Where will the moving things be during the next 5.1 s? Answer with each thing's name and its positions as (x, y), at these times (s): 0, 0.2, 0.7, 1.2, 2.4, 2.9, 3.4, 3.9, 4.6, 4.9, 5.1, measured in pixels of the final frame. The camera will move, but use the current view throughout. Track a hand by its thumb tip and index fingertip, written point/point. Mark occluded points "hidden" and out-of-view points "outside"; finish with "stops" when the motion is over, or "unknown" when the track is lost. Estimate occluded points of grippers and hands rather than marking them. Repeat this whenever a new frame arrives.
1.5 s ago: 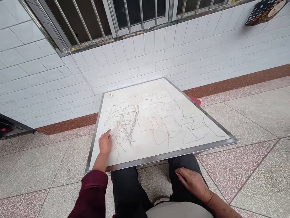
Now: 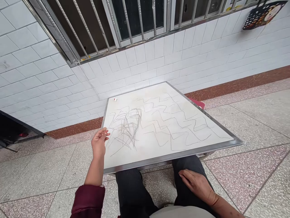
thin metal wire: (109, 131) (111, 132) (142, 142) (143, 149) (149, 163) (145, 169) (151, 171) (151, 171) (151, 174) (156, 174) (156, 172)
left hand: (107, 132)/(106, 128) (109, 135)/(108, 130) (139, 149)/(139, 140) (134, 156)/(136, 149) (149, 161)/(149, 157) (139, 158)/(137, 154) (147, 163)/(145, 157) (149, 167)/(146, 158) (152, 170)/(150, 160) (157, 174)/(155, 162) (156, 173)/(154, 161)
right hand: (183, 176)/(180, 177) (182, 174)/(178, 176) (146, 150)/(142, 141) (151, 151)/(147, 148) (149, 163)/(148, 169) (150, 172)/(148, 176) (153, 174)/(153, 177) (154, 177)/(154, 182) (155, 180)/(154, 186) (162, 186)/(155, 189) (161, 186)/(158, 186)

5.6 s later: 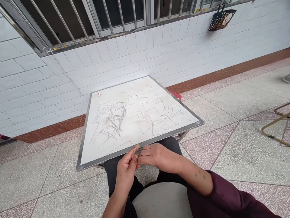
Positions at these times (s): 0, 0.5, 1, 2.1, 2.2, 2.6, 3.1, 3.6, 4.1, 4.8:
thin metal wire: (138, 153) (139, 154) (141, 154) (131, 152) (131, 151) (131, 146) (132, 147) (133, 146) (135, 146) (132, 147)
left hand: (138, 154)/(139, 146) (135, 153)/(134, 144) (140, 155)/(136, 145) (146, 161)/(145, 161) (146, 161)/(146, 163) (127, 153)/(126, 147) (125, 154)/(129, 151) (128, 152)/(130, 146) (136, 148)/(137, 157) (131, 148)/(134, 154)
right hand: (143, 162)/(137, 170) (141, 154)/(140, 151) (143, 151)/(142, 148) (132, 148)/(131, 148) (132, 147)/(130, 151) (136, 143)/(134, 146) (137, 145)/(135, 147) (139, 143)/(137, 144) (137, 144)/(137, 147) (136, 147)/(134, 148)

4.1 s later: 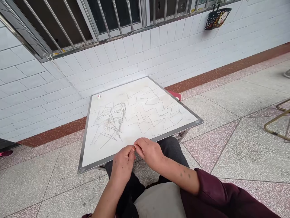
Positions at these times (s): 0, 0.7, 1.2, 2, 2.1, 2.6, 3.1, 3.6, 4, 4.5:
thin metal wire: (134, 147) (131, 148) (129, 149) (128, 150) (128, 150) (127, 149) (127, 147) (128, 146) (132, 145) (132, 148)
left hand: (135, 149)/(136, 158) (130, 149)/(133, 155) (128, 150)/(132, 155) (128, 147)/(126, 139) (129, 147)/(127, 140) (127, 145)/(126, 138) (127, 145)/(125, 138) (127, 143)/(126, 137) (119, 141)/(117, 134) (126, 143)/(124, 135)
right hand: (136, 145)/(136, 148) (135, 148)/(133, 149) (134, 149)/(132, 152) (131, 149)/(132, 154) (131, 149)/(133, 156) (130, 149)/(130, 150) (129, 149)/(130, 149) (131, 148)/(130, 148) (143, 144)/(142, 138) (137, 151)/(135, 150)

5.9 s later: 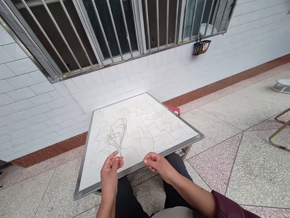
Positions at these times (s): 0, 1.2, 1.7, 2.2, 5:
thin metal wire: (135, 151) (146, 108) (136, 108) (137, 110) (132, 111)
right hand: (143, 160)/(145, 162) (146, 105)/(146, 106) (134, 106)/(135, 106) (135, 109)/(135, 110) (126, 163)/(123, 157)

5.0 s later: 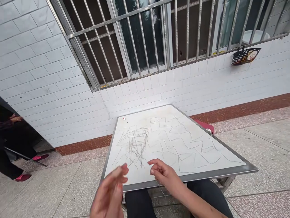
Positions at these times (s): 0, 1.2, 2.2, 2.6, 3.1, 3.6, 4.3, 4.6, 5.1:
thin metal wire: hidden (142, 172) (148, 170) (150, 173) (150, 177) (149, 178) (151, 173) (147, 179) (146, 184)
left hand: (116, 183)/(114, 170) (136, 167)/(128, 157) (141, 172)/(140, 165) (144, 174)/(144, 166) (147, 179)/(149, 168) (143, 178)/(143, 164) (150, 174)/(149, 168) (142, 172)/(140, 166) (140, 171)/(135, 163)
right hand: (150, 171)/(147, 165) (153, 185)/(148, 179) (154, 173)/(150, 169) (154, 172)/(152, 170) (154, 172)/(155, 175) (154, 169)/(155, 172) (150, 174)/(152, 169) (148, 184)/(151, 181) (149, 189)/(152, 192)

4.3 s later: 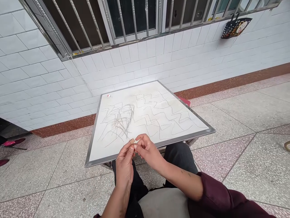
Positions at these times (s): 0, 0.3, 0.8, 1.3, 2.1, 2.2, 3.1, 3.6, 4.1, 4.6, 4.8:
thin metal wire: (135, 145) (131, 150) (129, 154) (132, 156) (133, 156) (132, 156) (134, 158) (136, 154) (137, 154) (138, 153) (139, 153)
left hand: (133, 146)/(133, 141) (125, 145)/(124, 141) (124, 145)/(119, 138) (127, 148)/(125, 142) (128, 149)/(128, 145) (128, 149)/(127, 146) (132, 149)/(130, 142) (136, 151)/(135, 145) stops
right hand: (134, 145)/(136, 141) (132, 154)/(135, 151) (132, 158)/(135, 160) (135, 160)/(134, 160) (136, 159)/(136, 164) (136, 158)/(135, 162) (138, 160)/(135, 163) (140, 159)/(138, 164) (140, 156)/(137, 160) (140, 157)/(140, 156) (140, 153)/(142, 152)

